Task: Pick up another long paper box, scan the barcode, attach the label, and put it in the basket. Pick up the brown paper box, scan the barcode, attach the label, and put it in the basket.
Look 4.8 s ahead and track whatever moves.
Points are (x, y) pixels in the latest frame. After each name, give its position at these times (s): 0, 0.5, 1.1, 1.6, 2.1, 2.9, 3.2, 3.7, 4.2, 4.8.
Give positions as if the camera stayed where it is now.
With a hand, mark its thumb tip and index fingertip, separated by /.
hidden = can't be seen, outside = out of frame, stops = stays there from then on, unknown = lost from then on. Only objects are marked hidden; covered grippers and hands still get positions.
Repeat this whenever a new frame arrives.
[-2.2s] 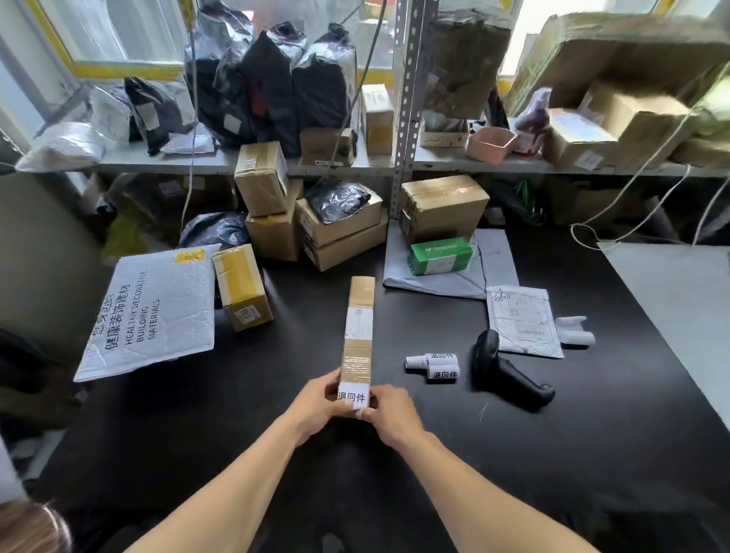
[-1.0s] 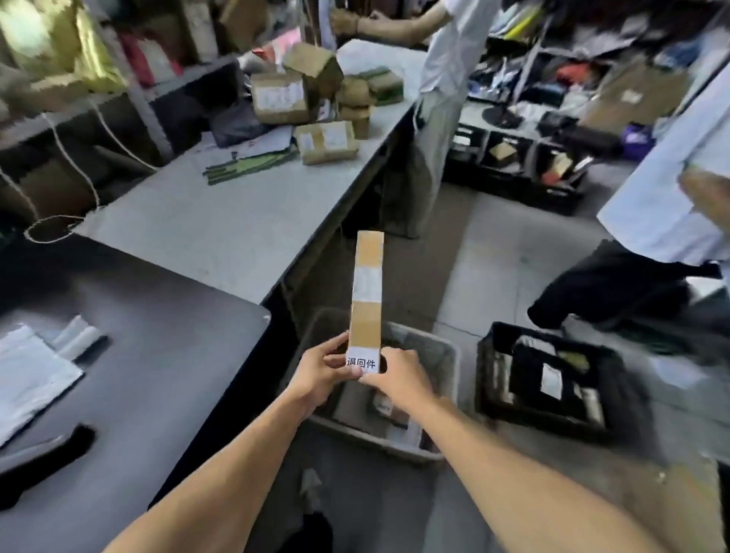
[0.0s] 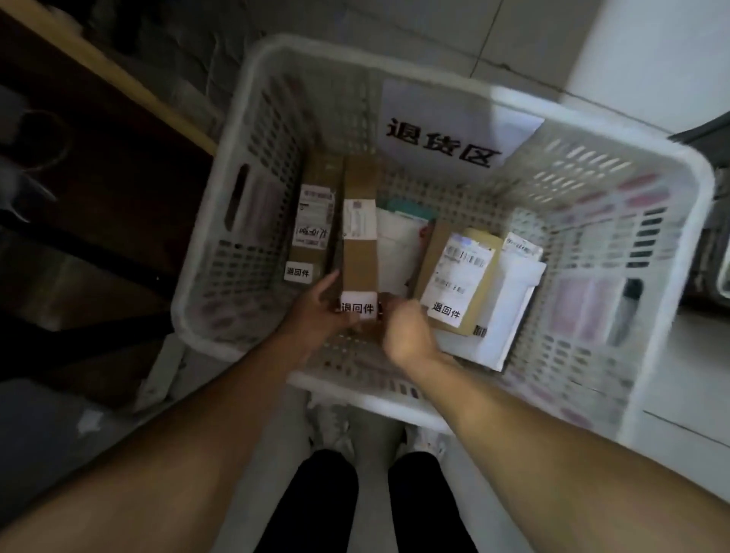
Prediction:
long narrow cardboard box: (360, 236) (342, 246) (342, 246) hidden hidden hidden hidden hidden hidden hidden
left hand: (357, 325)/(339, 277) (325, 332)/(336, 278) unknown
right hand: (375, 319)/(373, 315) (357, 314)/(356, 296) unknown

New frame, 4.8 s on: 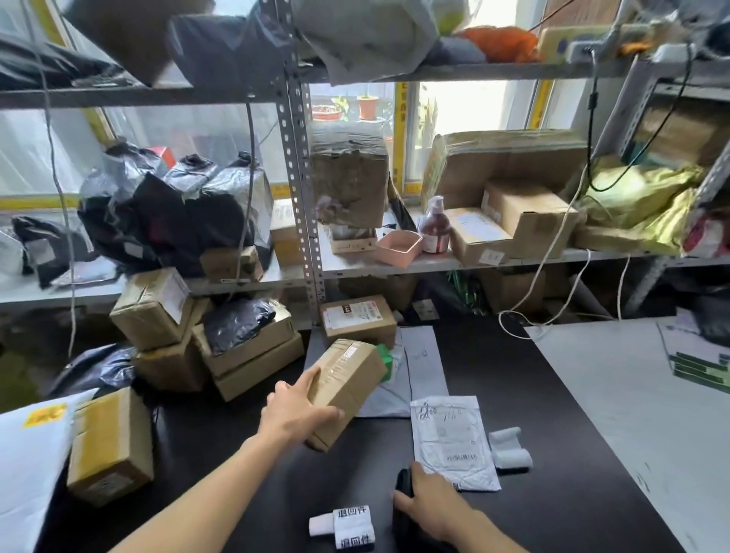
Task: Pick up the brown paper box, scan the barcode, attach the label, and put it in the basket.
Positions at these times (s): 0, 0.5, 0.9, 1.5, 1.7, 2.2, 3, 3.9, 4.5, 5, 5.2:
brown taped cardboard box: (341, 390) (327, 403) (325, 469) (376, 480) (387, 480) (382, 462) (369, 444) (363, 454) (355, 468) (344, 470) (322, 439)
black barcode scanner: (411, 515) (409, 530) (424, 526) outside outside (503, 539) (467, 506) (462, 517) (403, 512) (383, 523) outside
left hand: (343, 409)/(318, 364) (335, 414)/(318, 388) (313, 461)/(340, 485) (352, 513)/(361, 486) (364, 514)/(372, 485) (360, 493)/(368, 463) (346, 472)/(354, 448) (346, 480)/(351, 453) (319, 495)/(338, 468) (359, 510)/(337, 467) (341, 469)/(303, 442)
right hand: (390, 489)/(409, 475) outside/(410, 493) (402, 541)/(409, 520) (449, 546)/(464, 551) (472, 551)/outside (471, 523)/(483, 525) (444, 493)/(456, 496) (433, 492)/(450, 499) (375, 491)/(378, 480) (361, 503)/(364, 491) (374, 525)/(372, 518)

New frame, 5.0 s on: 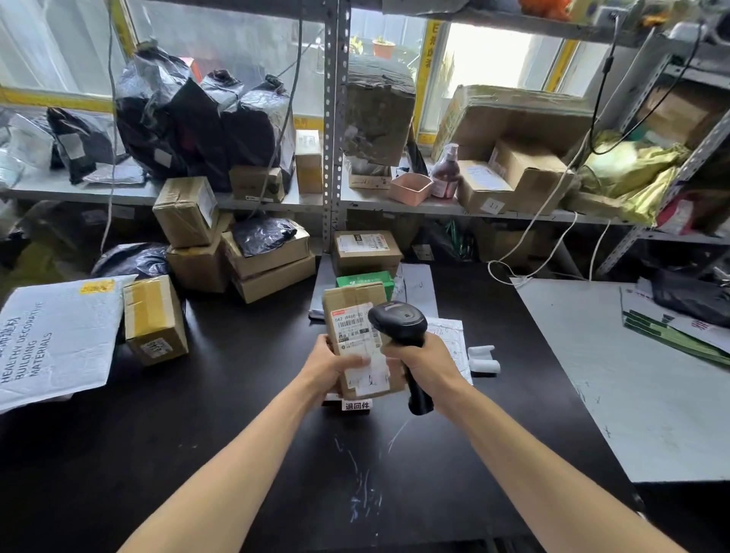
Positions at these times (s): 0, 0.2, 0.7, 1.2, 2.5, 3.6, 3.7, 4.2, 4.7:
brown taped cardboard box: (362, 341) (346, 319) (347, 315) (333, 307) (298, 384) (271, 401) stops
black barcode scanner: (406, 345) (415, 360) (417, 355) (405, 350) (404, 384) (409, 389) stops
roll of white return labels: (355, 404) (355, 404) (355, 404) (355, 404) (355, 404) (299, 353) (289, 355) (279, 361) (294, 359)
left hand: (374, 364)/(353, 344) (359, 341)/(329, 321) (357, 337)/(324, 314) (342, 329)/(312, 308) (285, 373)/(291, 379) (291, 356)/(289, 347) (278, 358)/(279, 350) (277, 344)/(267, 340) (274, 343)/(266, 323)
right hand: (382, 350)/(384, 344) (392, 360)/(391, 355) (390, 355)/(390, 348) (388, 357)/(388, 354) (404, 400)/(410, 386) (281, 370)/(284, 330) (266, 373)/(275, 336) (264, 365)/(269, 342) (289, 344)/(289, 346)

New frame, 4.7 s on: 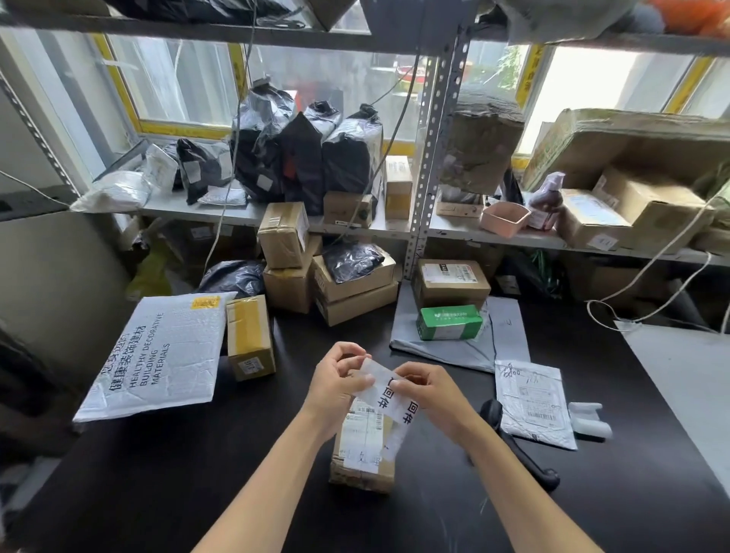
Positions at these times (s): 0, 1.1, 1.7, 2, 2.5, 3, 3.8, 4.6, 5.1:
brown taped cardboard box: (363, 445) (363, 445) (363, 445) (363, 445) (363, 445) (366, 423) (478, 415) outside outside
roll of white return labels: (388, 399) (413, 404) (432, 450) stops
single white return label: hidden hidden (398, 365) (382, 378) (363, 445) (363, 463) (456, 462) outside outside
left hand: (374, 383)/(367, 361) (420, 376)/(420, 375) (388, 361)/(382, 361) (372, 379)/(363, 364) (355, 437)/(350, 442) (353, 451)/(325, 443) (455, 456)/(447, 402) outside outside
right hand: (389, 387)/(388, 388) (432, 377)/(438, 379) (407, 360)/(410, 370) (388, 374)/(393, 382) (370, 443)/(378, 437) (371, 449)/(383, 443) (459, 462)/(473, 440) outside outside

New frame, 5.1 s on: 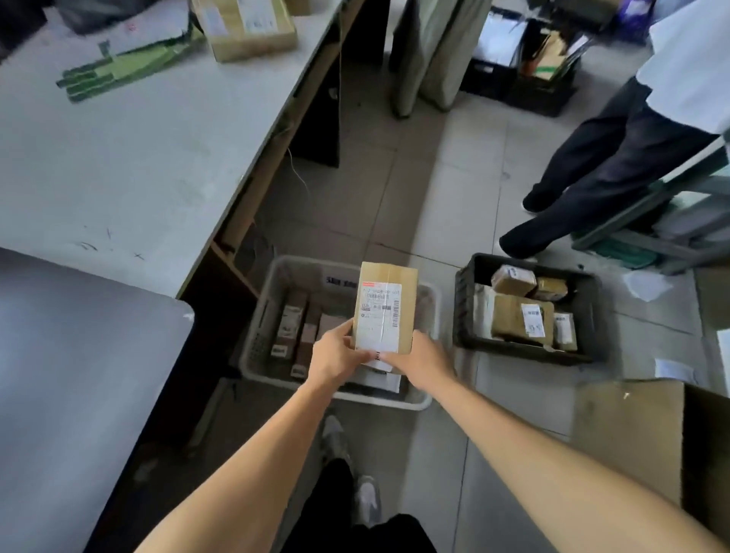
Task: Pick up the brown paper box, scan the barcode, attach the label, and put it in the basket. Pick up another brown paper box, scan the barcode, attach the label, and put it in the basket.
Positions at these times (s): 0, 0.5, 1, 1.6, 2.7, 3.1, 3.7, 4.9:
brown taped cardboard box: (386, 311) (337, 305) (332, 327) (342, 331) hidden hidden hidden hidden
single white return label: (378, 360) (337, 336) (331, 346) (344, 346) hidden hidden hidden hidden
left hand: (377, 354)/(370, 323) (336, 330)/(323, 318) (325, 348)/(320, 333) (324, 328)/(317, 308) unknown
right hand: (374, 353)/(381, 335) (331, 329)/(339, 321) (337, 343)/(348, 327) (354, 329)/(348, 308) unknown

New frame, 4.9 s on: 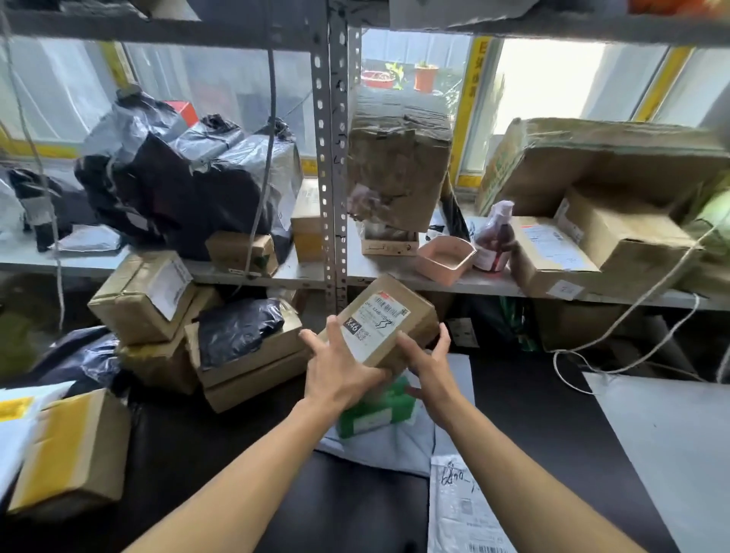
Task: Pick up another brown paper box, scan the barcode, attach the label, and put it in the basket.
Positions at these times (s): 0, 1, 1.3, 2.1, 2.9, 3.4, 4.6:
brown cardboard box marked 33: (380, 327) outside outside outside outside outside outside
left hand: (396, 370)/(338, 320) outside outside outside outside outside outside
right hand: (396, 336)/(439, 321) outside outside outside outside outside outside

